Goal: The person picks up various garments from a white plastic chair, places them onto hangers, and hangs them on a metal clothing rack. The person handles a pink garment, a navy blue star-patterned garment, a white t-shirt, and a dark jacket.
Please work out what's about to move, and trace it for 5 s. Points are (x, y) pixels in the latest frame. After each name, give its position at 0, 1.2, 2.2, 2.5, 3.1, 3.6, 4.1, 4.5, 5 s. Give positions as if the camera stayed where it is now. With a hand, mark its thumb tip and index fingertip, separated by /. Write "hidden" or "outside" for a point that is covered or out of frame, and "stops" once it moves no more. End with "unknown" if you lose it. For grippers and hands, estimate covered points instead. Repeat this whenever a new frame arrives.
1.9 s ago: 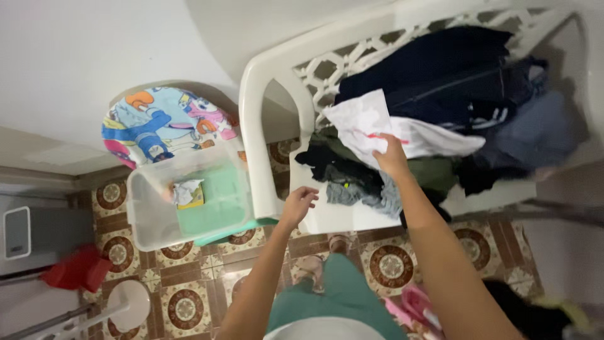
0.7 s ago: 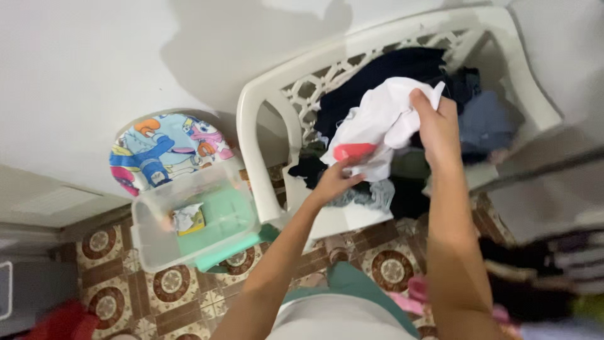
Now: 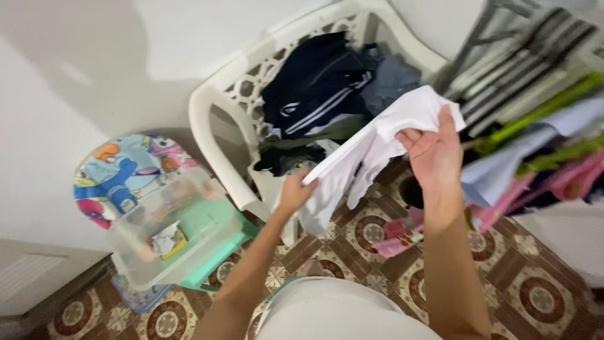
white t-shirt with red print: (368, 151) (451, 274) (468, 294) (470, 285) (469, 290) (464, 277) (463, 267) stops
left hand: (318, 181)/(313, 175) (446, 203)/(449, 204) (503, 248)/(506, 248) (498, 250)/(497, 249) (455, 217)/(454, 211) (447, 265)/(459, 240) (466, 249)/(471, 237) (450, 228)/(451, 221) (447, 234)/(453, 216)
right hand: (446, 110)/(420, 102) (476, 263)/(483, 251) (535, 263)/(525, 258) (547, 267)/(528, 259) (527, 275)/(540, 269) (524, 266)/(513, 255) (493, 264)/(503, 265) (472, 265)/(495, 249) (503, 264)/(504, 251)

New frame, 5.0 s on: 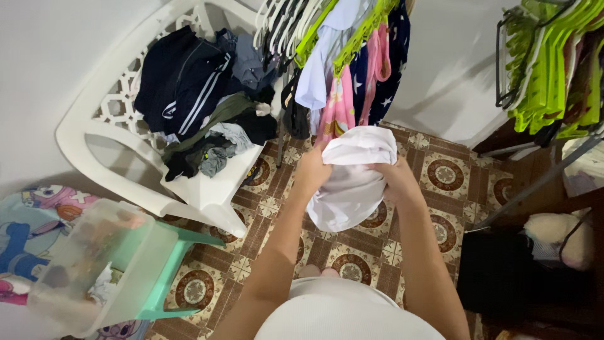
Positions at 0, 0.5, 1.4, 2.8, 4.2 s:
white t-shirt with red print: (351, 179) (351, 186) (349, 171) (334, 168) (369, 177)
left hand: (331, 161)/(330, 145) (335, 144)/(348, 150) (334, 149)/(340, 146) (324, 145)/(334, 146) (296, 149)/(295, 160)
right hand: (369, 161)/(372, 152) (366, 160)/(378, 150) (392, 141)/(367, 142) (381, 162)/(373, 176) (444, 147)/(429, 139)

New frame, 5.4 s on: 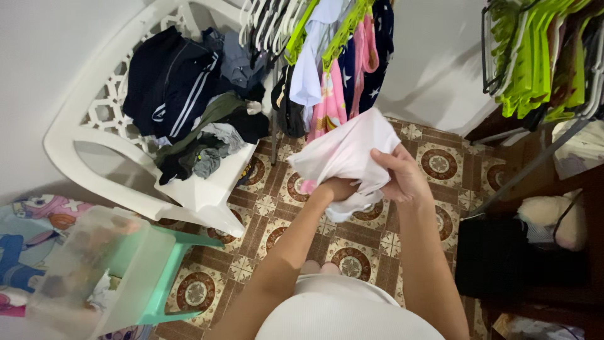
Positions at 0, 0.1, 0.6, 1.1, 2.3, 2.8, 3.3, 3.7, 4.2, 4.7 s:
white t-shirt with red print: (347, 159) (350, 156) (381, 168) (374, 167) (366, 170) (375, 189) (348, 168) (340, 176) (379, 179) (375, 153)
left hand: (357, 184)/(358, 176) (356, 184)/(357, 175) (323, 143)/(324, 143) (325, 136)/(334, 131) (310, 123)/(310, 123) (372, 159)/(365, 135) (342, 125)/(333, 130) (348, 143)/(349, 140) (338, 138)/(350, 148) (330, 128)/(333, 123)
right hand: (373, 148)/(369, 127) (377, 150)/(381, 125) (438, 140)/(433, 135) (413, 143)/(417, 133) (415, 140)/(407, 137) (365, 165)/(368, 140) (373, 178)/(377, 163) (378, 150)/(367, 154) (391, 146)/(396, 135) (406, 143)/(419, 124)

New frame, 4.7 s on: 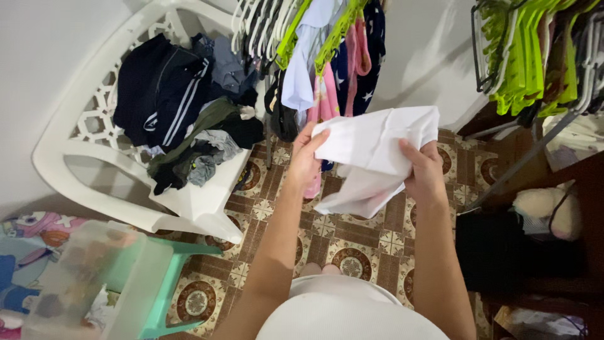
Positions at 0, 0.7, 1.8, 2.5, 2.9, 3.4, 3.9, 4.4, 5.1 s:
white t-shirt with red print: (373, 153) (371, 163) (424, 151) (409, 121) (411, 118) (427, 116) (425, 125) (397, 111) (368, 128)
white plastic hanger: hidden hidden hidden hidden hidden (556, 42) outside (466, 80) (389, 90)
left hand: (327, 130)/(329, 124) (309, 127)/(314, 125) (424, 105)/(432, 71) (386, 90)/(397, 81) (414, 101)/(425, 82) (419, 93)/(438, 78) (419, 93)/(439, 82) (386, 84)/(404, 68) (382, 95)/(387, 78)
right hand: (403, 141)/(415, 122) (397, 139)/(397, 128) (428, 101)/(407, 110) (446, 110)/(444, 110) (550, 23)/(549, 28) (561, 15)/(571, 20) outside (489, 95)/(494, 99) (399, 97)/(398, 91)

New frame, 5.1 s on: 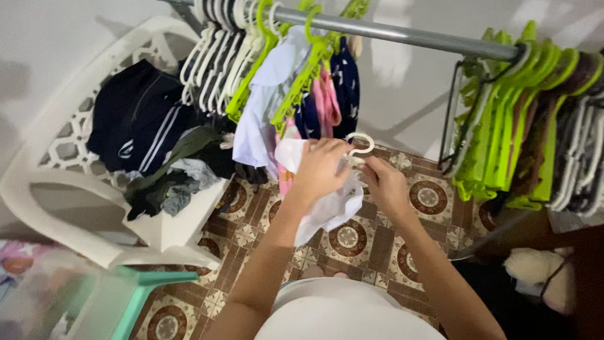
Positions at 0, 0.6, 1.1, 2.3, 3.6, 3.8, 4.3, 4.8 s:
white t-shirt with red print: (326, 198) (311, 187) (301, 184) (326, 177) (336, 166) (341, 163) (376, 168) (387, 127)
white plastic hanger: (351, 159) (346, 144) (322, 132) (342, 138) (338, 125) (350, 122) (380, 106) (407, 62)
left hand: (343, 164)/(349, 146) (319, 152)/(312, 145) (292, 143)/(285, 135) (295, 145)/(291, 142) (290, 131)/(288, 129) (294, 133)/(290, 127) (333, 110)/(330, 83) (345, 146)/(330, 119)
right hand: (361, 168)/(361, 160) (328, 165)/(328, 157) (330, 173)/(325, 175) (374, 138)/(374, 127) (393, 131)/(388, 130) (402, 132)/(398, 135) (427, 138)/(425, 144) (419, 104)/(421, 101)

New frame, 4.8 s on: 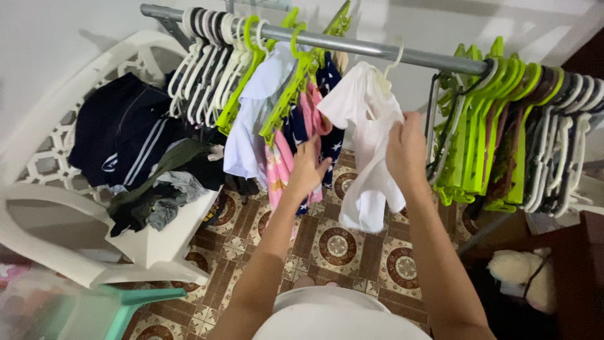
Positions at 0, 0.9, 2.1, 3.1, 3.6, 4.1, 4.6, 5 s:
white t-shirt with red print: (370, 142) (327, 147) (282, 221) hidden hidden hidden hidden hidden
white plastic hanger: (385, 81) (352, 71) hidden hidden hidden hidden hidden hidden
dark navy garment with thin gray seam: (121, 121) (121, 121) (121, 121) (125, 148) (83, 144) (46, 110) (59, 93) (58, 134)
left hand: (330, 160)/(315, 134) (282, 184)/(270, 167) (84, 256)/(90, 249) (117, 241)/(122, 237) (113, 216)/(118, 214) (123, 176)/(76, 180) (104, 147)/(104, 151) outside
right hand: (398, 121)/(401, 117) (329, 118)/(348, 100) (131, 205)/(132, 208) (156, 165)/(148, 156) (90, 120)/(90, 119) (16, 42)/(11, 46) (49, 40)/(42, 38) (120, 83)/(107, 74)

